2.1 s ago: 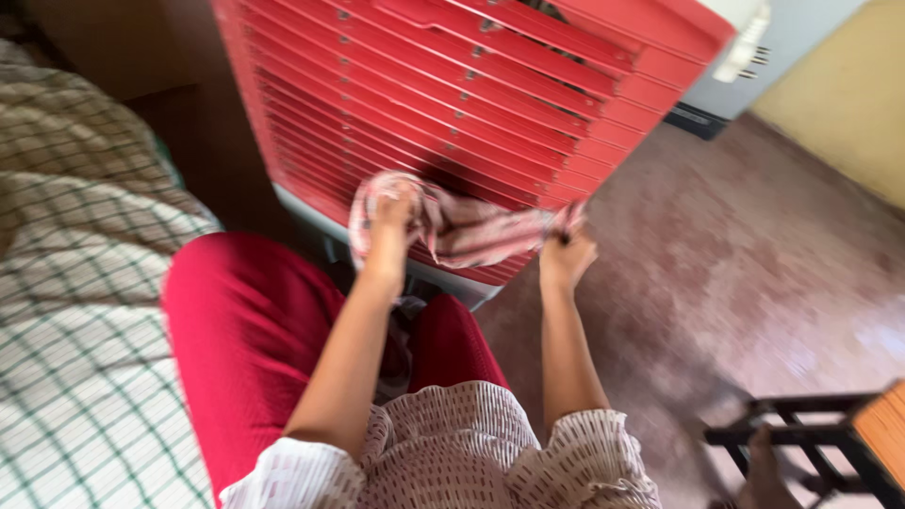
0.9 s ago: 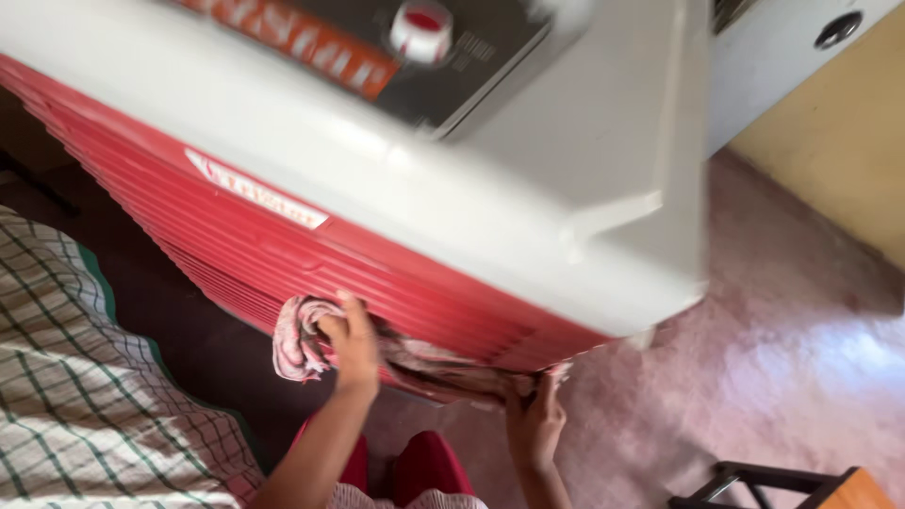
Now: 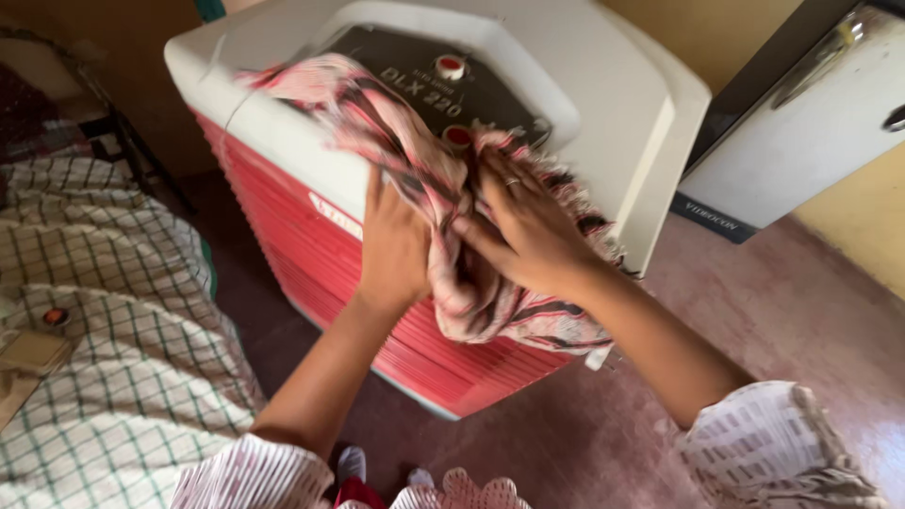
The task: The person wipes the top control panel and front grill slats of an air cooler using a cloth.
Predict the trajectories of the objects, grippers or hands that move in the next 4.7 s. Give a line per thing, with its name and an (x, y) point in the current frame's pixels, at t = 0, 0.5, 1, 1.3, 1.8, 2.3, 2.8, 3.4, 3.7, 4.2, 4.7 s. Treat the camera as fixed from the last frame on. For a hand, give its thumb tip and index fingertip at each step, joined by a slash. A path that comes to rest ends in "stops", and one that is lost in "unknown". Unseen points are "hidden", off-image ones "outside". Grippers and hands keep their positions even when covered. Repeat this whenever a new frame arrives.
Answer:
pink striped cloth: (438, 212) (440, 204) (452, 185) (447, 236) (425, 146) (412, 174) (385, 180) (425, 149) (447, 136) (347, 181) (314, 265)
left hand: (447, 217)/(441, 172) (395, 166)/(362, 154) (413, 146)/(387, 151) (401, 187)/(373, 173) (378, 111)/(336, 112) (361, 149)/(317, 173) (354, 165)/(318, 161) (383, 129)/(361, 103) (419, 123)/(393, 104) (311, 182)/(285, 176) (281, 253)/(271, 253)
right hand: (471, 212)/(482, 164) (515, 153)/(530, 124) (483, 133)/(478, 92) (498, 161)/(524, 148) (461, 85)/(472, 65) (456, 78)/(465, 57) (325, 85)/(319, 72) (526, 91)/(539, 55) (501, 62)/(520, 49) (311, 141)/(307, 133) (292, 222)/(288, 234)

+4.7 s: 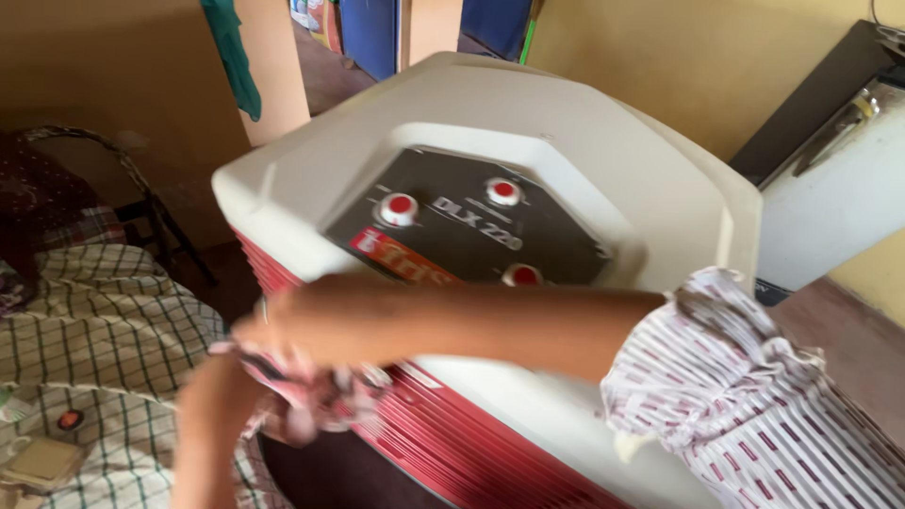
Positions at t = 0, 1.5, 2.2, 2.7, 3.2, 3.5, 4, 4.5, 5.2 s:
pink striped cloth: (314, 389) (582, 206) (523, 134) (546, 203) (567, 267) (597, 232) (580, 168) (670, 150) (689, 223)
left hand: (273, 370)/(262, 369) (361, 309)/(322, 286) (380, 284)/(352, 244) (362, 308)/(312, 271) (311, 404)/(278, 366) (395, 347)/(385, 317) (390, 257)/(361, 229) (615, 244)/(561, 204) (660, 185)/(635, 155)
right hand: (285, 358)/(280, 371) (578, 220)/(577, 171) (550, 153)/(535, 102) (572, 201)/(594, 195) (587, 203)/(602, 190) (574, 181)/(587, 163) (566, 182)/(566, 145) (591, 154)/(583, 133) (667, 292)/(673, 237)

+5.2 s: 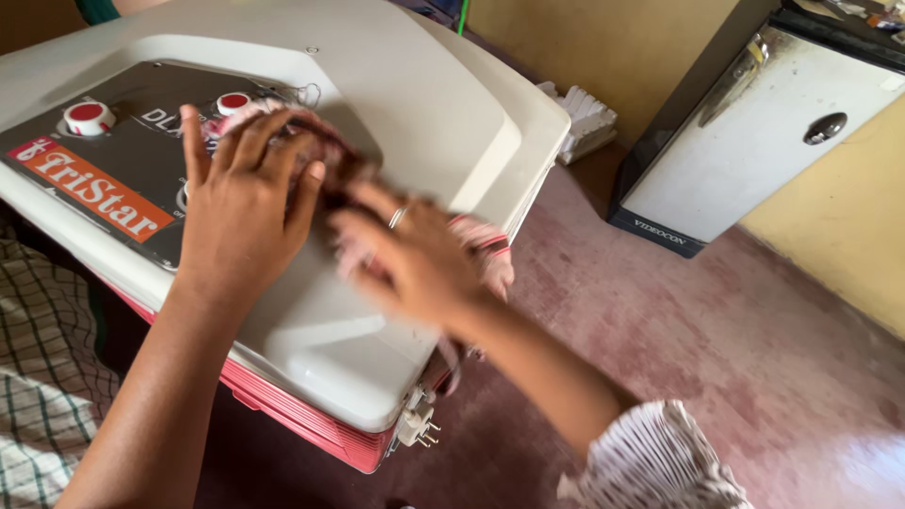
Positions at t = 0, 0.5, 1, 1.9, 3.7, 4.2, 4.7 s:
pink striped cloth: (371, 205) (510, 152) (461, 233) (500, 219) (394, 407) (425, 458) (466, 319)
left hand: (318, 171)/(307, 139) (376, 230)/(361, 188) (343, 250)/(343, 234) (335, 338)/(305, 338) unknown
right hand: (354, 270)/(345, 220) (479, 184)/(491, 156) (449, 247)/(451, 227) (487, 218)/(503, 186) (383, 414)/(378, 404) (440, 362)/(430, 376) (389, 375)/(375, 369)

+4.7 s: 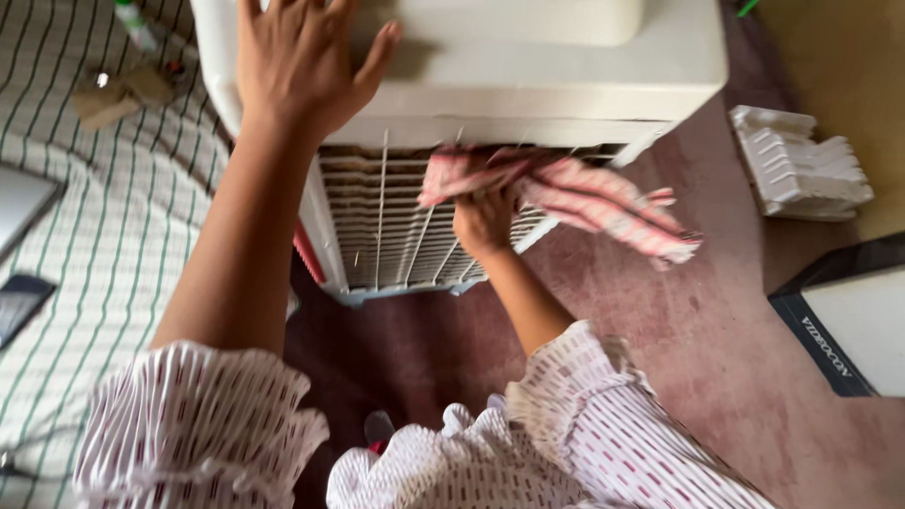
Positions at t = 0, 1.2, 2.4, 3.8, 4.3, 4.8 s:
pink striped cloth: (552, 191) (430, 194) (565, 227) (404, 191) (319, 138) (302, 202)
left hand: (383, 30)/outside (389, 60)/(390, 7) (374, 58)/(381, 10) (367, 176)/(359, 124) (364, 267)/(343, 239) (295, 258)/(302, 254)
right hand: (457, 192)/(450, 177) (414, 217)/(404, 211) (570, 197)/(641, 191) (410, 200)/(410, 149) (275, 163)/(217, 126) (294, 169)/(263, 130)

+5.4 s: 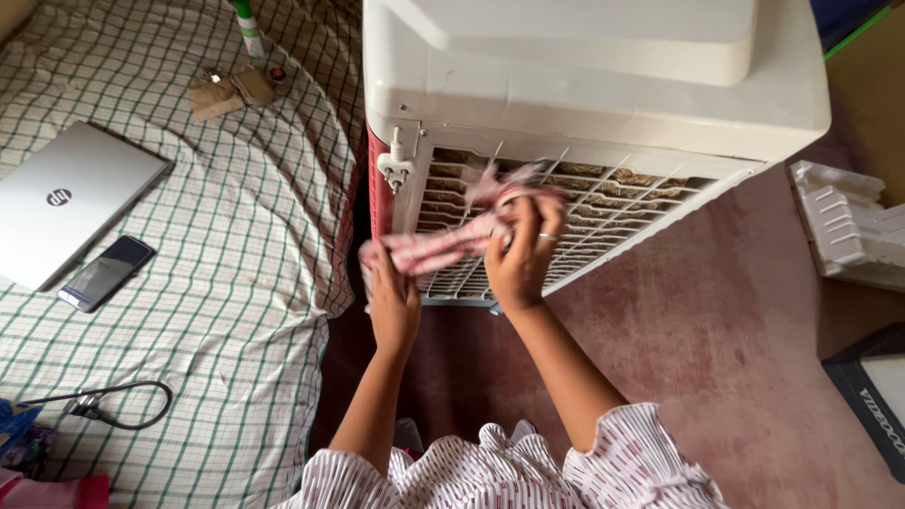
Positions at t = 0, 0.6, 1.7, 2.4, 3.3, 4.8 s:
pink striped cloth: (460, 236) (424, 229) (451, 245) (540, 242) (606, 221) (541, 289)
left hand: (411, 280)/(376, 244) (416, 262)/(374, 227) (487, 274)/(474, 254) (466, 272)/(486, 234) (556, 198)/(578, 176) (523, 212)/(544, 192)
right hand: (498, 225)/(512, 199) (477, 250)/(464, 222) (508, 274)/(508, 265) (511, 245)/(533, 223) (602, 225)/(627, 204) (583, 274)/(593, 269)

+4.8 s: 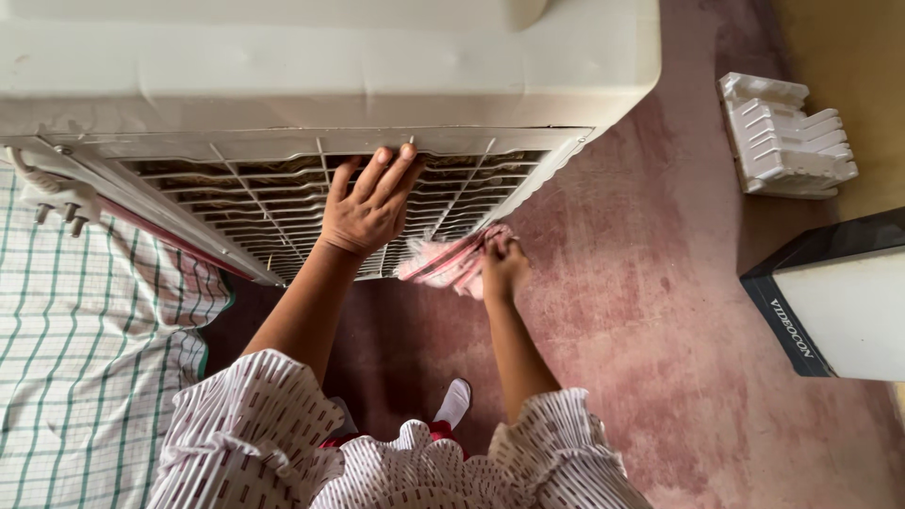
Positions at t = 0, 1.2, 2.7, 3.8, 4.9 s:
pink striped cloth: (452, 262) (487, 147) (453, 245) (369, 281) (292, 313)
left hand: (399, 186)/(420, 159) (397, 182)/(418, 148) (304, 68)/outside (376, 304)/(342, 239) (220, 284)/(250, 273)
right hand: (496, 240)/(508, 233) (494, 146)/(524, 99) (503, 223)/(533, 210) (393, 245)/(385, 238) (355, 145)/(350, 117)

